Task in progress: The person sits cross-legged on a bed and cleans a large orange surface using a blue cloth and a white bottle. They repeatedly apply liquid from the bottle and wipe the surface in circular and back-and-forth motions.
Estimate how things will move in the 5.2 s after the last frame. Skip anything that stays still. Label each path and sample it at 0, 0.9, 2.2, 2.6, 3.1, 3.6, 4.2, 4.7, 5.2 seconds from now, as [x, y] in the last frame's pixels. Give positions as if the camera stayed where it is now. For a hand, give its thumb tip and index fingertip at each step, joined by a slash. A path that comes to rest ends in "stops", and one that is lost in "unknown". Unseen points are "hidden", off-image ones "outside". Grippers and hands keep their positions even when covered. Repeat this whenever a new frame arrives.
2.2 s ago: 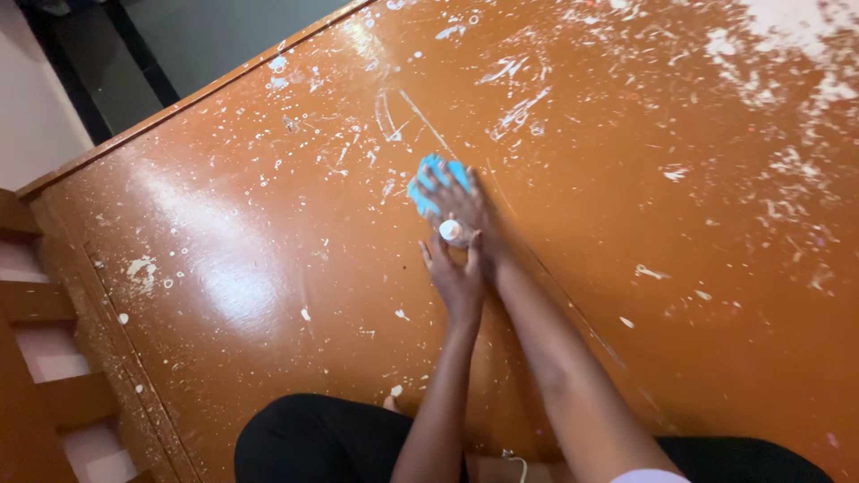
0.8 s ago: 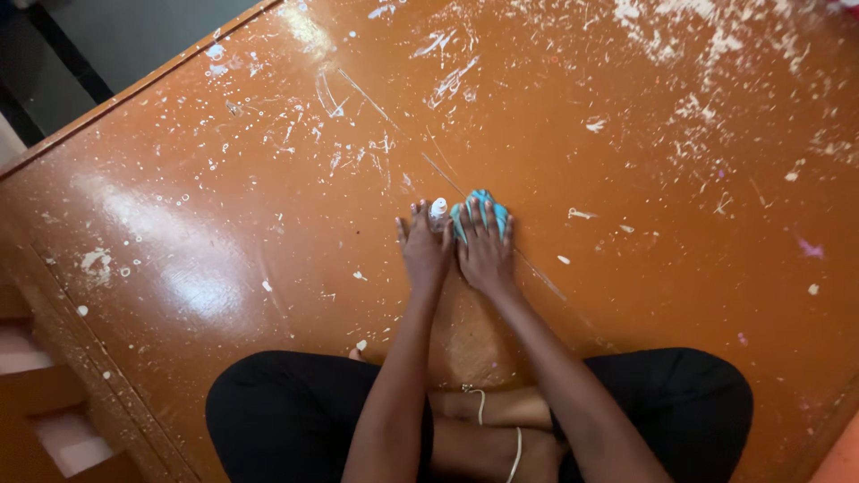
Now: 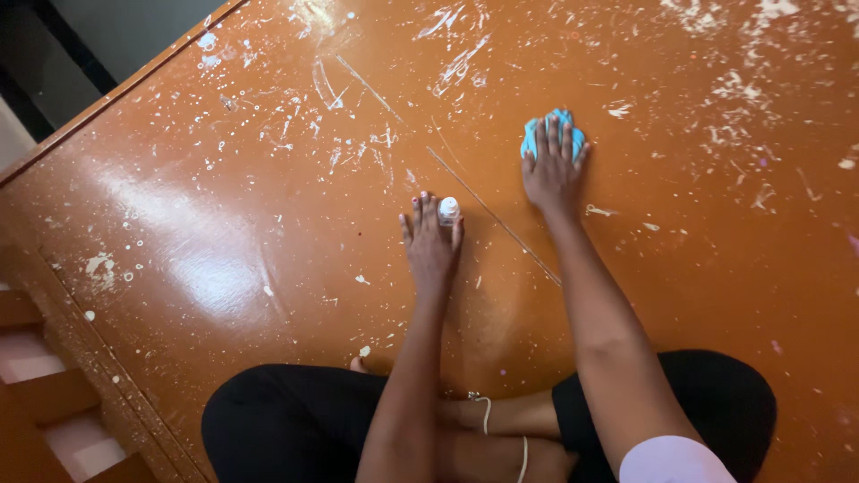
blue cloth: [553, 137] [481, 202] [485, 229] [509, 259] [515, 271] [507, 292] [363, 205] [409, 186] [435, 117]
small white spray bottle: [448, 212] [408, 211] [408, 239] [442, 248] [498, 296] [485, 355] hidden hidden hidden
left hand: [458, 218]/[430, 198] [420, 220]/[393, 197] [417, 244]/[404, 235] [453, 289]/[433, 236] [506, 324]/[498, 271] [478, 375]/[508, 326] [315, 272]/[329, 212] [368, 223]/[406, 165] [406, 100]/[443, 70]
right hand: [527, 154]/[541, 122] [460, 226]/[464, 189] [467, 250]/[473, 218] [532, 242]/[509, 227] [544, 262]/[518, 239] [542, 282]/[511, 262] [394, 197]/[356, 173] [442, 170]/[403, 145] [466, 93]/[437, 79]

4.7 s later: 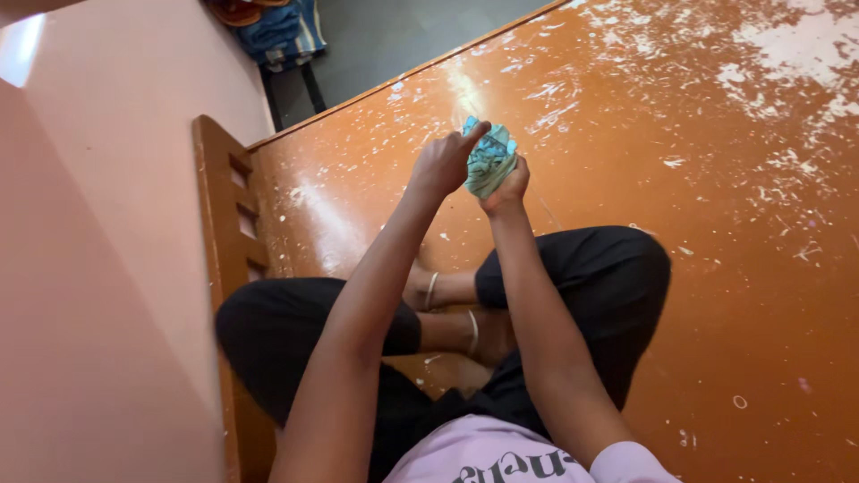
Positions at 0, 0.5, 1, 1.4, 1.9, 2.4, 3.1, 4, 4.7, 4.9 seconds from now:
blue cloth: [490, 157] [518, 127] [532, 60] [447, 71] [384, 84] [399, 101] [460, 75] [384, 85] [358, 97] [322, 111]
small white spray bottle: hidden hidden hidden hidden hidden hidden [372, 109] [361, 138] stops
left hand: [459, 154]/[487, 123] [499, 102]/[524, 90] [496, 38]/[527, 32] [416, 43]/[436, 15] [342, 87]/[351, 53] [368, 95]/[369, 62] [380, 116]/[369, 103] [371, 139]/[357, 130] [373, 148]/[358, 141] [373, 142]/[354, 138]
right hand: [513, 151]/[492, 130] [542, 116]/[524, 103] [554, 48]/[536, 33] [460, 58]/[444, 41] [399, 74]/[379, 61] [412, 87]/[393, 77] [466, 62]/[461, 62] [393, 90]/[382, 90] [363, 107]/[353, 101] [331, 118]/[317, 117]

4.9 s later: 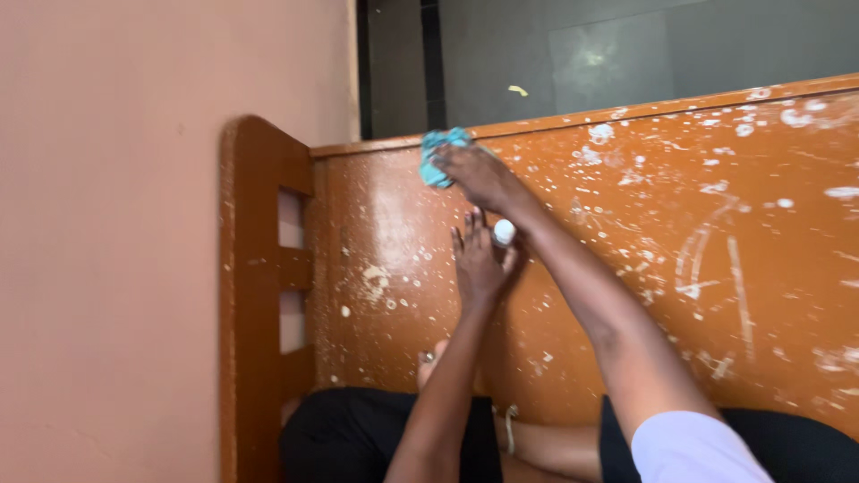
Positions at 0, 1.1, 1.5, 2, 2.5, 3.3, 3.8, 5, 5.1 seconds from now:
blue cloth: [444, 154] [648, 130] [617, 136] [423, 152] [570, 113] [498, 131] [799, 86] [647, 107] [715, 106]
small white spray bottle: [505, 233] [500, 232] [509, 231] [487, 235] stops
right hand: [456, 175]/[432, 161] [617, 151]/[630, 116] [591, 151]/[605, 118] [426, 164]/[398, 140] [572, 125]/[545, 101] [507, 141]/[481, 122] [791, 111]/[771, 82] [660, 123]/[642, 99] [728, 124]/[710, 109]

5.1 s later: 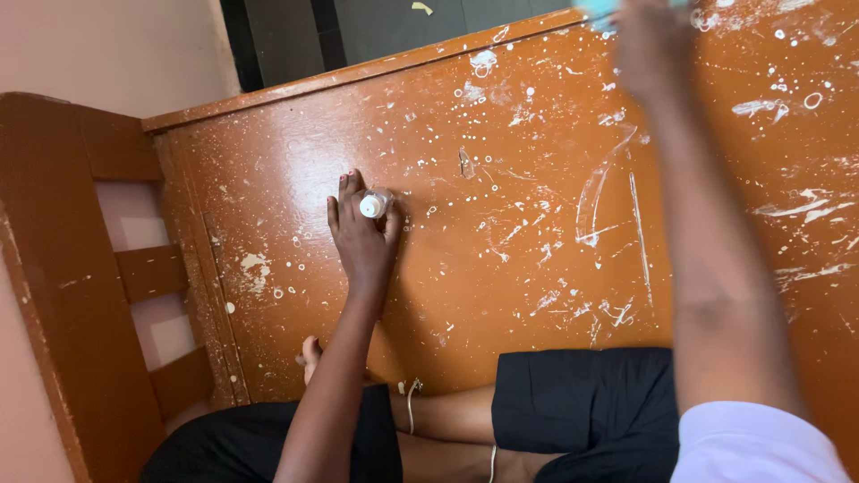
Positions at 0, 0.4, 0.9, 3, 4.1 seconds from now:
blue cloth: [620, 9] outside [342, 93] [818, 74] hidden
right hand: [635, 32]/[615, 14] [641, 30]/outside [341, 120]/[318, 87] [764, 64]/[766, 69] [792, 21]/[794, 21]

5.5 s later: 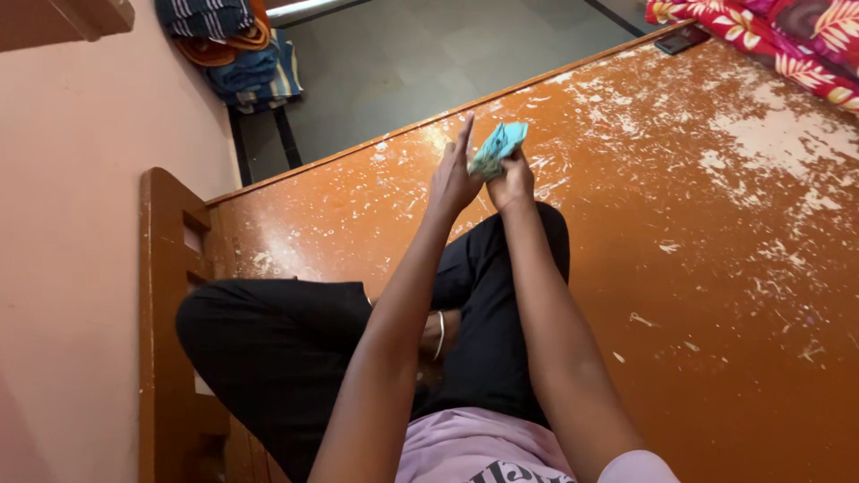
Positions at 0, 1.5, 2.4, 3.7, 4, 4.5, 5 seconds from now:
blue cloth: [498, 148] [572, 194] [508, 171] [489, 188] [476, 160] [421, 141] [416, 138]
small white spray bottle: hidden hidden [459, 155] [448, 155] [433, 156] [400, 126] [391, 104]
left hand: [484, 168]/[467, 118] [568, 171]/[590, 145] [466, 170]/[462, 148] [456, 166]/[447, 151] [444, 169]/[433, 154] [413, 140]/[399, 128] [404, 115]/[387, 104]
right hand: [500, 153]/[506, 126] [576, 191]/[579, 177] [485, 185]/[498, 169] [490, 198]/[489, 192] [480, 157]/[477, 153] [420, 136]/[414, 130] [413, 139]/[408, 139]

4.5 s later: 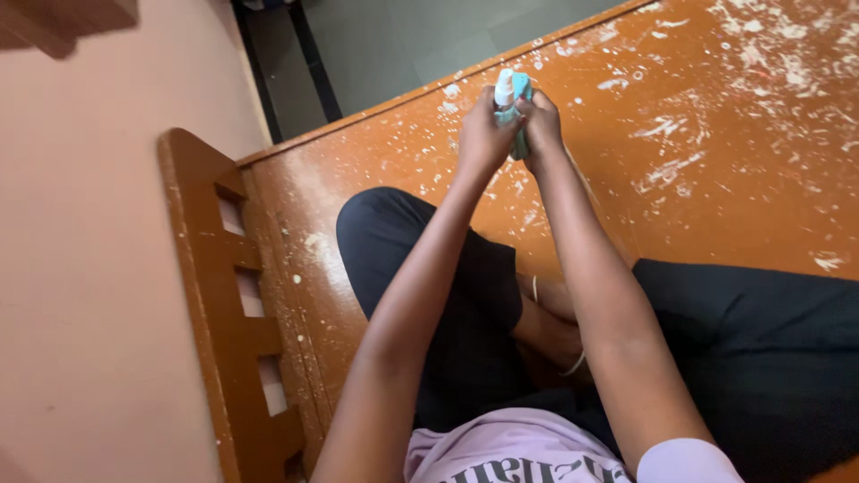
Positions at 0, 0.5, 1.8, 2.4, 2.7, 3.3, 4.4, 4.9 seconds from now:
blue cloth: [519, 107] [506, 94] [515, 135] [389, 149] [459, 89] [323, 150] [458, 86] [459, 101]
small white spray bottle: [503, 94] [501, 68] [436, 126] [419, 120] [408, 124] [402, 98] [404, 82] hidden
left hand: [521, 118]/[501, 96] [519, 87]/[495, 67] [457, 142]/[434, 128] [437, 136]/[414, 113] [423, 137]/[405, 113] [419, 109]/[402, 89] [420, 95]/[401, 76] [393, 109]/[377, 99]
right hand: [520, 100]/[512, 90] [502, 96]/[493, 94] [517, 122]/[527, 113] [394, 163]/[391, 150] [442, 108]/[446, 82] [346, 191]/[338, 170] [449, 105]/[452, 89] [442, 113]/[439, 106]

